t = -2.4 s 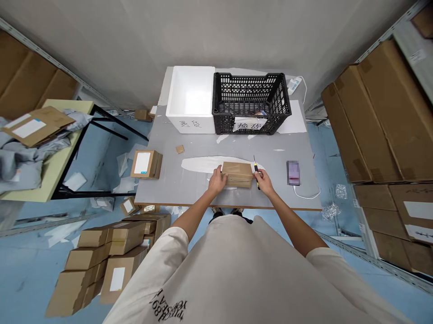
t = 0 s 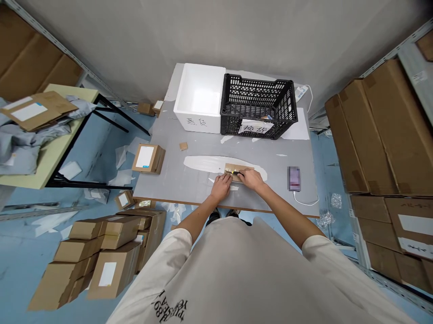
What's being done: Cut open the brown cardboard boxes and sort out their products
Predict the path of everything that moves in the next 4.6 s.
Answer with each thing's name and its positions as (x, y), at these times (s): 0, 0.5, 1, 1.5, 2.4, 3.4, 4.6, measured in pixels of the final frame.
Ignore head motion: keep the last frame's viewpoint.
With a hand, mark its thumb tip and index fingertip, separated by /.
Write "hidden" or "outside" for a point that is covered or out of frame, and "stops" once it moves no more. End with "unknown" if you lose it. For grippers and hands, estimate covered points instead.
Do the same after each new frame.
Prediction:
black and yellow utility knife: (238, 173) (248, 174) (265, 176) (268, 175) (261, 173) (270, 177) (269, 176)
left hand: (228, 186)/(235, 178) (228, 186)/(234, 177) (228, 186)/(234, 178) (245, 183)/(246, 176) (243, 182)/(246, 176) (243, 175)/(246, 171) (239, 177)/(245, 166)
right hand: (239, 175)/(240, 175) (248, 175)/(250, 177) (267, 178)/(269, 180) (272, 176)/(271, 180) (266, 174)/(262, 174) (273, 180)/(271, 180) (271, 180)/(271, 174)

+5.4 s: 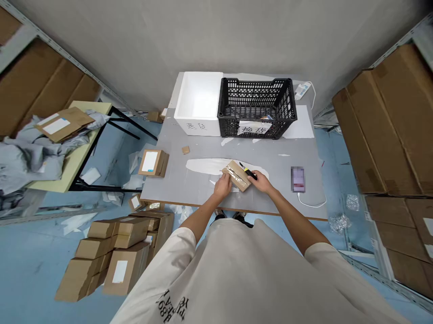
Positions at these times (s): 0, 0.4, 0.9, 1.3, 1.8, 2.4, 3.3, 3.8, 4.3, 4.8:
black and yellow utility knife: (249, 172) (257, 173) (258, 184) (262, 179) (260, 176) (264, 186) (257, 183) (255, 181) (257, 180) (264, 176)
left hand: (230, 181)/(231, 178) (245, 180)/(240, 170) (236, 184)/(244, 174) (233, 185)/(243, 176) (233, 184)/(243, 176) (233, 184)/(242, 176) (234, 175)/(241, 168) stops
right hand: (249, 177)/(249, 174) (255, 177)/(256, 175) (254, 180)/(253, 180) (264, 182)/(263, 182) (262, 179)/(262, 179) (261, 188)/(266, 189) (260, 188)/(257, 181) (258, 186)/(256, 178) (260, 185)/(260, 177) (266, 182)/(266, 174)

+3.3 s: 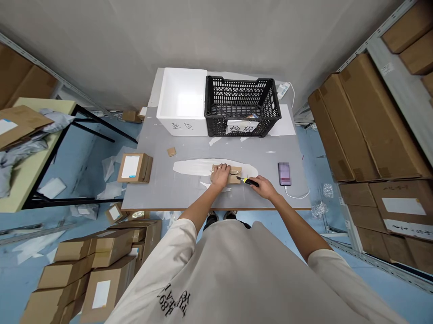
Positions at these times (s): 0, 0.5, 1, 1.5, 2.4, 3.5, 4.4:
black and yellow utility knife: (248, 181) (246, 179) (248, 178) (255, 173) (268, 175) stops
left hand: (226, 174)/(232, 167) (226, 175)/(231, 165) (226, 174)/(231, 166) (226, 174)/(231, 166) (223, 180)/(218, 171) (217, 181)/(217, 174) (220, 186)/(223, 181)
right hand: (252, 185)/(248, 178) (249, 184)/(247, 176) (251, 182)/(250, 175) (256, 179)/(256, 172) (269, 180)/(271, 177) (243, 177)/(241, 170) (242, 172)/(241, 165)

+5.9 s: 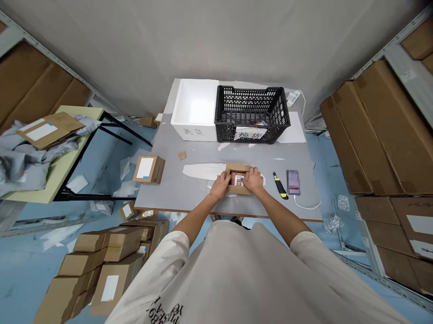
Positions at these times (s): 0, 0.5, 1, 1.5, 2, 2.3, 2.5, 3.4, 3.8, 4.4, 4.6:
colorful product pack with white label: (237, 180) (237, 180) (237, 180) (234, 180) (235, 180) (240, 181) (242, 182) (243, 170) (243, 165) (243, 169) (242, 169)
left hand: (226, 189)/(231, 176) (227, 189)/(229, 169) (227, 189)/(229, 167) (227, 190)/(229, 167) (226, 189)/(228, 167) (226, 190)/(229, 167) (226, 190)/(230, 168) (235, 171)/(230, 161) (240, 175)/(235, 161) (229, 172)/(228, 163) (231, 166)/(228, 163)
right hand: (243, 178)/(250, 169) (247, 179)/(249, 168) (258, 181)/(261, 176) (234, 182)/(229, 181) (240, 182)/(233, 177) (244, 183)/(237, 178) (248, 182)/(241, 178) (252, 174)/(253, 173) (252, 172)/(253, 166) stops

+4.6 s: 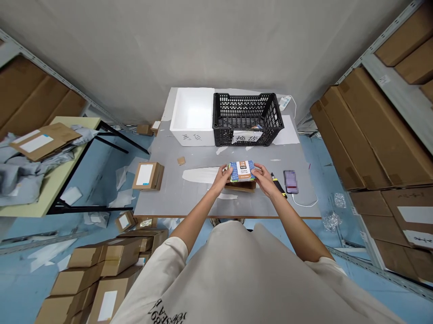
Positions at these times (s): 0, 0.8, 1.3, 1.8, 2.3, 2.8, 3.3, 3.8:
small taped brown cardboard box: (242, 186) (242, 186) (242, 186) (242, 186) (242, 186) (242, 186) (242, 186) (240, 174)
colorful product pack with white label: (242, 170) (244, 172) (239, 168) (240, 166) (242, 148) (234, 122) stops
left hand: (231, 168)/(228, 165) (240, 184)/(235, 161) (238, 177)/(228, 156) (238, 175)/(231, 161) (234, 153)/(231, 151) (230, 143)/(226, 136) (222, 165)/(220, 161) (230, 179)/(227, 170)
right hand: (252, 170)/(253, 165) (247, 180)/(250, 164) (246, 180)/(255, 156) (246, 174)/(250, 160) (250, 149)/(253, 151) (253, 141)/(255, 141) (260, 170)/(260, 166) (252, 177)/(255, 173)

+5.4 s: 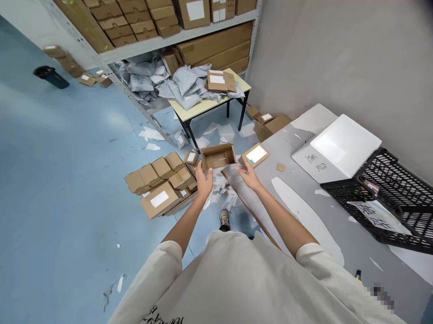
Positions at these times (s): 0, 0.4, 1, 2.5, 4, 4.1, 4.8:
brown cardboard box with white and blue label: (255, 156) (255, 156) (255, 156) (315, 235) (316, 234) (316, 234) (311, 236)
left hand: (211, 169)/(203, 161) (221, 168)/(218, 161) (249, 169)/(248, 161) (317, 235)/(316, 224) (320, 230)/(314, 222) (319, 230)/(313, 220) (313, 230)/(311, 223)
right hand: (237, 168)/(240, 159) (248, 167)/(248, 163) (265, 159)/(267, 155) (338, 260)/(338, 258) (351, 257)/(345, 256) (351, 256)/(346, 255) (342, 259)/(341, 256)

